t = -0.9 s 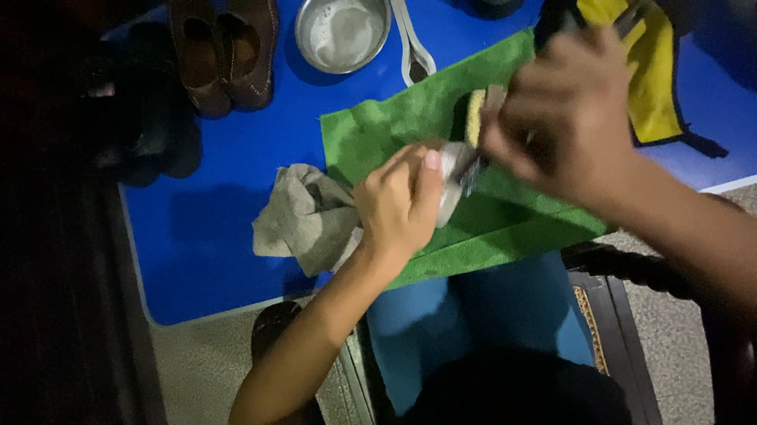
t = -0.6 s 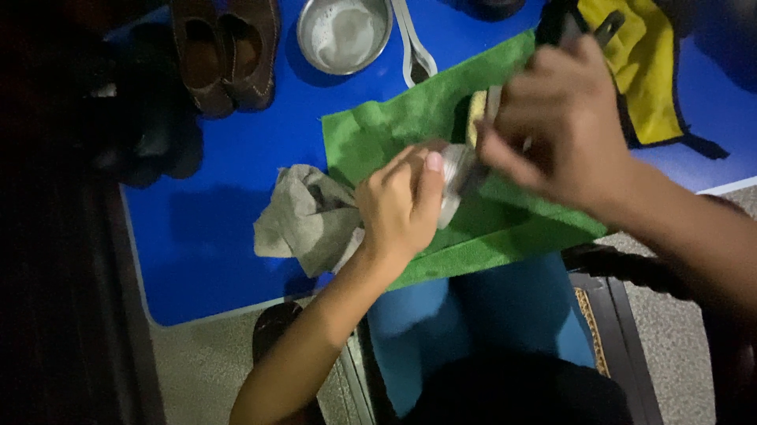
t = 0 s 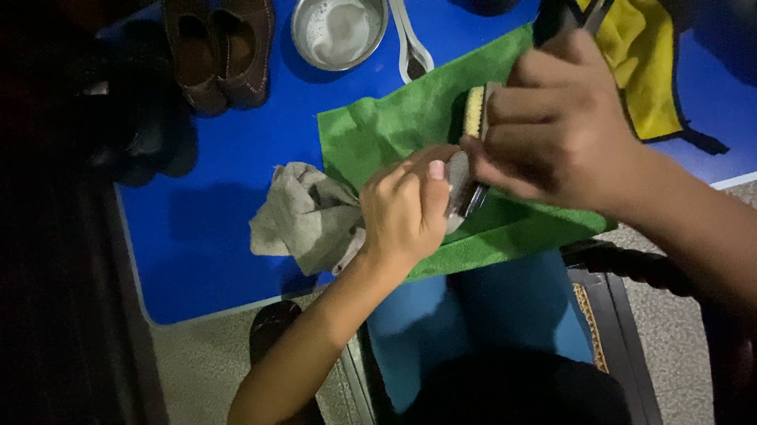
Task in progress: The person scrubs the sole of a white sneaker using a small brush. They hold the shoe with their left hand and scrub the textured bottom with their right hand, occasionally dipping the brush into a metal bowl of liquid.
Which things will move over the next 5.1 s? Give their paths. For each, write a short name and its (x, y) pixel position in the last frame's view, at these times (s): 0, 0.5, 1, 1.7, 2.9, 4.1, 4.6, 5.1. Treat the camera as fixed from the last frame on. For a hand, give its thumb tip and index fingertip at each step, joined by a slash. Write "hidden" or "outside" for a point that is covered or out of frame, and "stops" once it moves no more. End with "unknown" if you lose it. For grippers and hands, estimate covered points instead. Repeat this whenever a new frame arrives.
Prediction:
white sneaker: (451, 198) (446, 191) (444, 196) (447, 203) (449, 197) (435, 210) (422, 218) (422, 210)
small black brush: (515, 136) (513, 133) (516, 110) (516, 124) (511, 114) (489, 151) (483, 153) (480, 144)
left hand: (437, 168)/(458, 156) (435, 162)/(447, 139) (431, 152)/(433, 143) (438, 155)/(442, 135) (429, 163)/(440, 151) (416, 172)/(438, 157) (401, 192)/(430, 172) (396, 189)/(429, 168)
right hand: (465, 135)/(521, 142) (462, 133)/(521, 140) (464, 109)/(517, 127) (457, 134)/(512, 155) (463, 106)/(525, 120) (455, 133)/(504, 143) (453, 132)/(501, 156) (449, 124)/(497, 147)

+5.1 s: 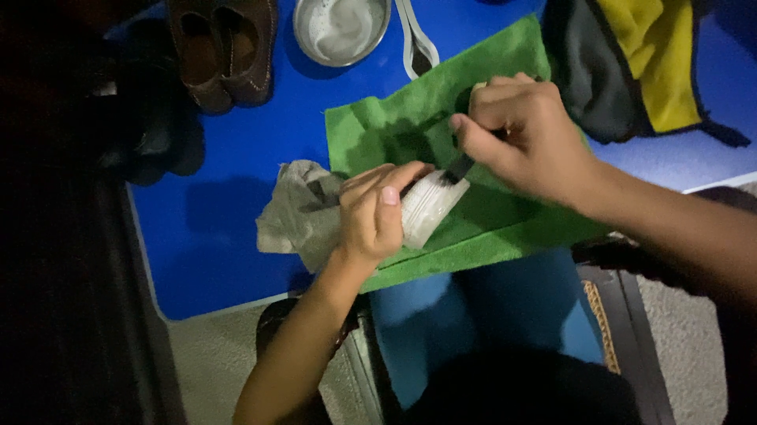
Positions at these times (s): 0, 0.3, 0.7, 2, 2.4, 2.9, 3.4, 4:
small black brush: (479, 144) (485, 132) (481, 152) (484, 115) (489, 124) (486, 125) (480, 118) (486, 122)
left hand: (393, 192)/(428, 169) (389, 187)/(423, 164) (384, 191)/(430, 171) (379, 169)/(419, 152) (401, 173)/(424, 155) (398, 147)/(417, 163) (393, 146)/(401, 188) (398, 144)/(405, 184)
right hand: (447, 124)/(497, 148) (448, 116)/(500, 142) (441, 128)/(483, 165) (449, 109)/(483, 139) (448, 112)/(496, 132) (448, 112)/(484, 131) (457, 109)/(486, 127) (450, 110)/(489, 130)

